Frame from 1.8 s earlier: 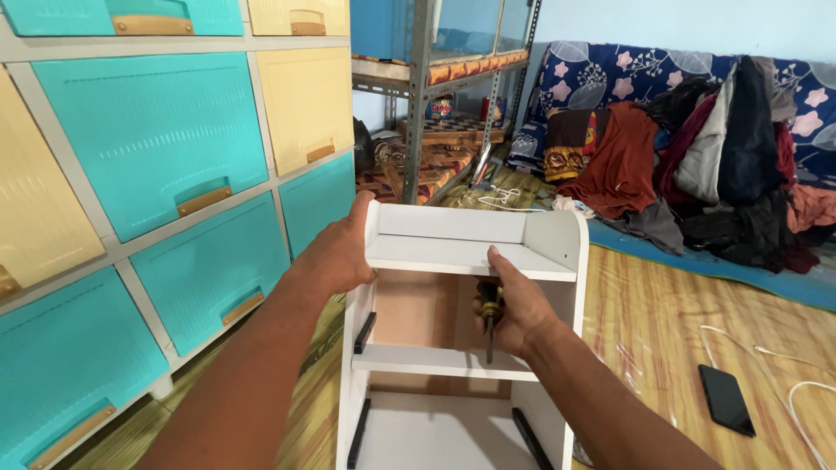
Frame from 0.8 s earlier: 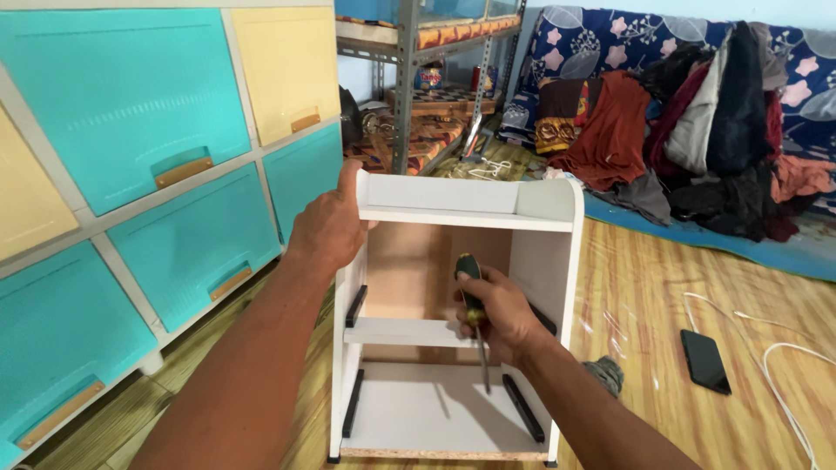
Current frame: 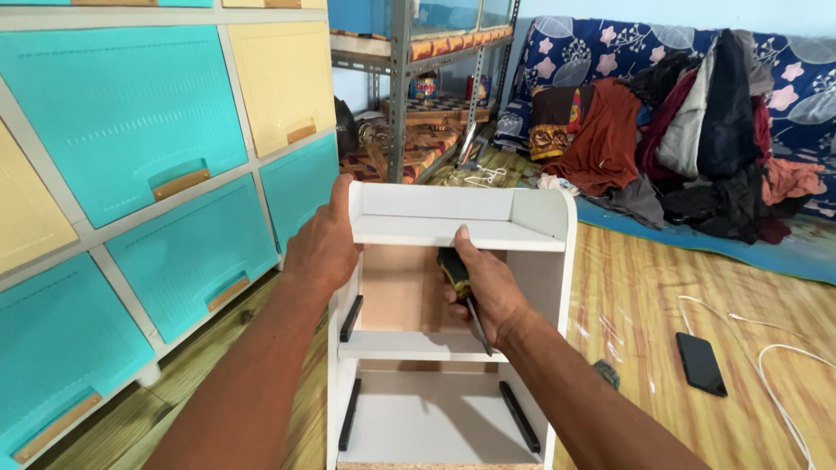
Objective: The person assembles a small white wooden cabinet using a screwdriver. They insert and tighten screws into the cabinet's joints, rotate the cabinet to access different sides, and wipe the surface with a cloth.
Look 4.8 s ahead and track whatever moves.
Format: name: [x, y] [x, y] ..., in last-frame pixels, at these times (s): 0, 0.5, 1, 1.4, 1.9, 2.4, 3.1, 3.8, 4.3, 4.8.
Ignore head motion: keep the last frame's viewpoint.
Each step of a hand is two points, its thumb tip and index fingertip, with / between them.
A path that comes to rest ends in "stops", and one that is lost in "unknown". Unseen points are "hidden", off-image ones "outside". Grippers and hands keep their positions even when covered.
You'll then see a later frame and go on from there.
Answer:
small white wooden cabinet: [451, 326] [447, 323] [446, 317] [447, 325] [436, 327] [452, 336] [454, 335] [450, 345] [457, 336] [460, 328]
black and yellow screwdriver: [464, 292] [469, 298] [466, 296] [477, 325] [487, 340] [470, 344] [475, 367] [464, 417] [482, 416] [560, 354]
left hand: [361, 244]/[344, 177] [381, 274]/[361, 233] [446, 287]/[424, 245] [453, 305]/[431, 260] [462, 314]/[421, 263] [447, 316]/[438, 318] [469, 396]/[450, 366] [467, 462]/[419, 415] [473, 464]/[430, 392] [514, 391]/[472, 395]
right hand: [464, 227]/[450, 259] [467, 248]/[453, 271] [467, 239]/[451, 269] [462, 284]/[462, 288] [481, 312]/[470, 315] [449, 329]/[447, 319] [441, 321]/[440, 330] [429, 358]/[431, 373] [457, 373]/[450, 380] [498, 302]/[509, 308]

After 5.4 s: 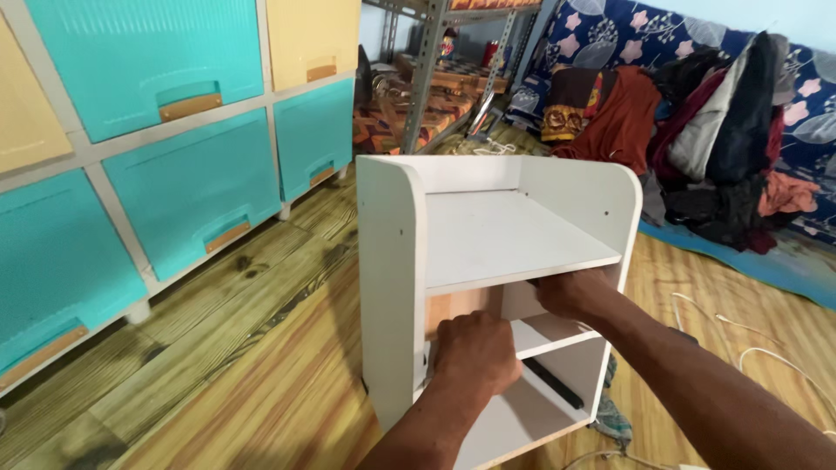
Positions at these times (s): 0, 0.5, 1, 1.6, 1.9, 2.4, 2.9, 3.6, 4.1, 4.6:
small white wooden cabinet: [483, 300] [478, 297] [482, 300] [483, 299] [481, 300] [474, 292] [469, 285] [464, 279] [466, 286] [467, 293]
black and yellow screwdriver: [590, 307] [595, 279] [585, 280] [568, 277] [558, 276] [542, 273] [533, 270] [503, 247] [510, 251] [534, 269]
left hand: [500, 361]/[488, 364] [496, 356]/[487, 362] [499, 361]/[484, 363] [501, 364]/[483, 365] [513, 367]/[494, 368] [468, 325]/[466, 328] [460, 325]/[464, 311] [448, 291]/[443, 282] [444, 298]/[440, 295] [472, 306]/[453, 297]
right hand: [531, 276]/[532, 268] [540, 278]/[528, 263] [565, 300]/[571, 297] [538, 316]/[529, 302] [511, 331]/[504, 299] [542, 317]/[522, 294] [524, 294]/[526, 294] [502, 271]/[500, 266] [500, 294]/[502, 277] [509, 273]/[496, 255]

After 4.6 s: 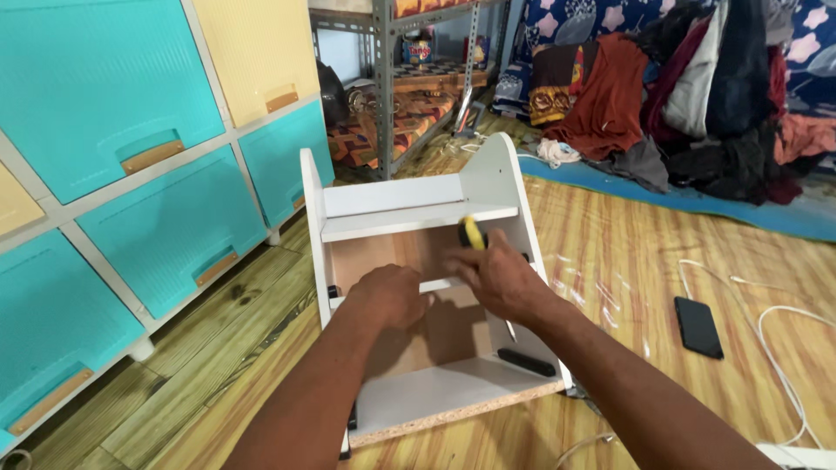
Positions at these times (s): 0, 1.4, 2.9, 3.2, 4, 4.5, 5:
small white wooden cabinet: [425, 290] [429, 304] [433, 311] [433, 321] [436, 308] [436, 299] [423, 277]
black and yellow screwdriver: [483, 258] [481, 313] [514, 306] [517, 322] [509, 305] [511, 281] [474, 256]
left hand: [428, 303]/[414, 295] [452, 294]/[447, 302] [487, 277]/[477, 302] [484, 299]/[470, 331] [494, 278]/[483, 304] [503, 269]/[473, 290] [440, 266]/[447, 261]
right hand: [457, 266]/[447, 250] [472, 272]/[475, 274] [489, 293]/[496, 291] [493, 309]/[506, 298] [484, 295]/[510, 267] [489, 281]/[514, 249] [470, 273]/[471, 239]

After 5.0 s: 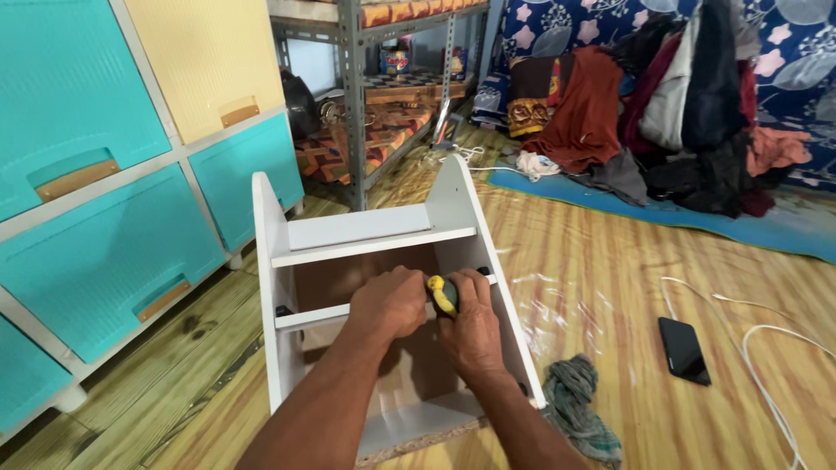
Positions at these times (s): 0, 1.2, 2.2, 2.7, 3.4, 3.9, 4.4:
small white wooden cabinet: [389, 326] [395, 356] [401, 364] stops
black and yellow screwdriver: [447, 303] [430, 298] [528, 294] [605, 463] outside stops
grey-green checked cloth: [579, 407] [579, 407] [579, 407] [579, 365] [566, 381] [567, 364] [543, 300]
left hand: [412, 308]/[421, 300] [410, 325]/[413, 310] [520, 276]/[513, 288] [610, 397]/[600, 396] [566, 397]/[553, 405] [579, 372]/[569, 382] [547, 259]/[539, 280]
right hand: [446, 314]/[447, 276] [438, 307]/[440, 293] [509, 293]/[513, 296] [577, 398]/[586, 378] [572, 405]/[586, 385] [582, 367]/[580, 360] [552, 262]/[543, 258]

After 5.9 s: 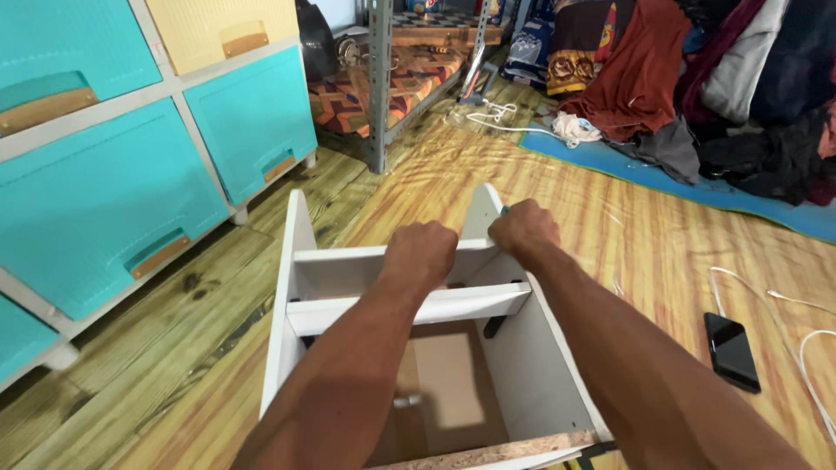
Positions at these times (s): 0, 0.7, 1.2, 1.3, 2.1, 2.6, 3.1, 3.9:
small white wooden cabinet: [425, 346] [423, 418] outside outside outside outside outside outside
grey-green checked cloth: [506, 213] [590, 238] [681, 379] [689, 407] outside outside outside outside
left hand: [438, 252]/[437, 255] [466, 283]/[465, 278] [501, 409]/[499, 382] [516, 426]/[519, 377] outside/[590, 460] outside outside outside/[243, 373]
right hand: [502, 226]/[515, 222] [558, 236]/[565, 232] [622, 332]/[643, 323] [629, 349]/[655, 339] outside outside outside outside

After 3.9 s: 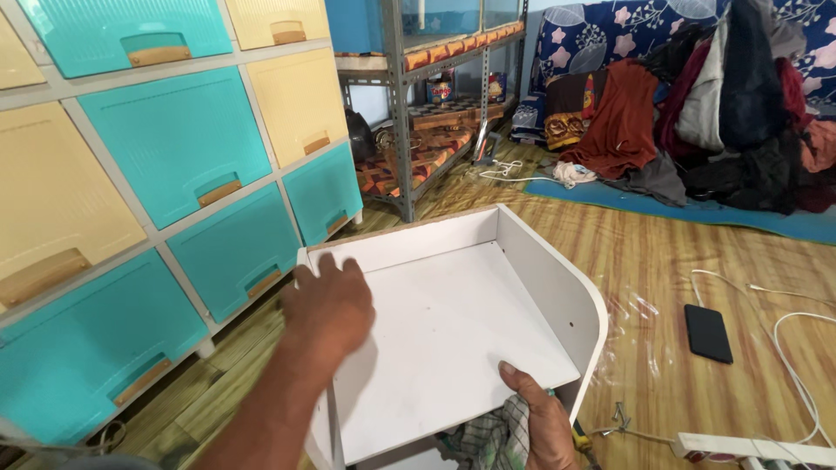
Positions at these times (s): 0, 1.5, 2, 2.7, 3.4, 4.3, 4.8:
small white wooden cabinet: [444, 346] [448, 350] [448, 349] [442, 355] [449, 360] [449, 355] [447, 365]
grey-green checked cloth: [496, 437] [504, 438] [503, 442] outside outside outside outside
left hand: [361, 308]/[343, 276] [322, 293]/[309, 271] [322, 293]/[308, 256] [498, 419]/[493, 389] [378, 469]/outside [365, 455]/[381, 443] outside/[362, 445]
right hand: [506, 367]/[503, 355] [514, 368]/[514, 359] [509, 374]/[513, 373] [508, 434]/[494, 433] [479, 445]/[477, 469] [442, 446]/[429, 443] [441, 447]/[428, 449]

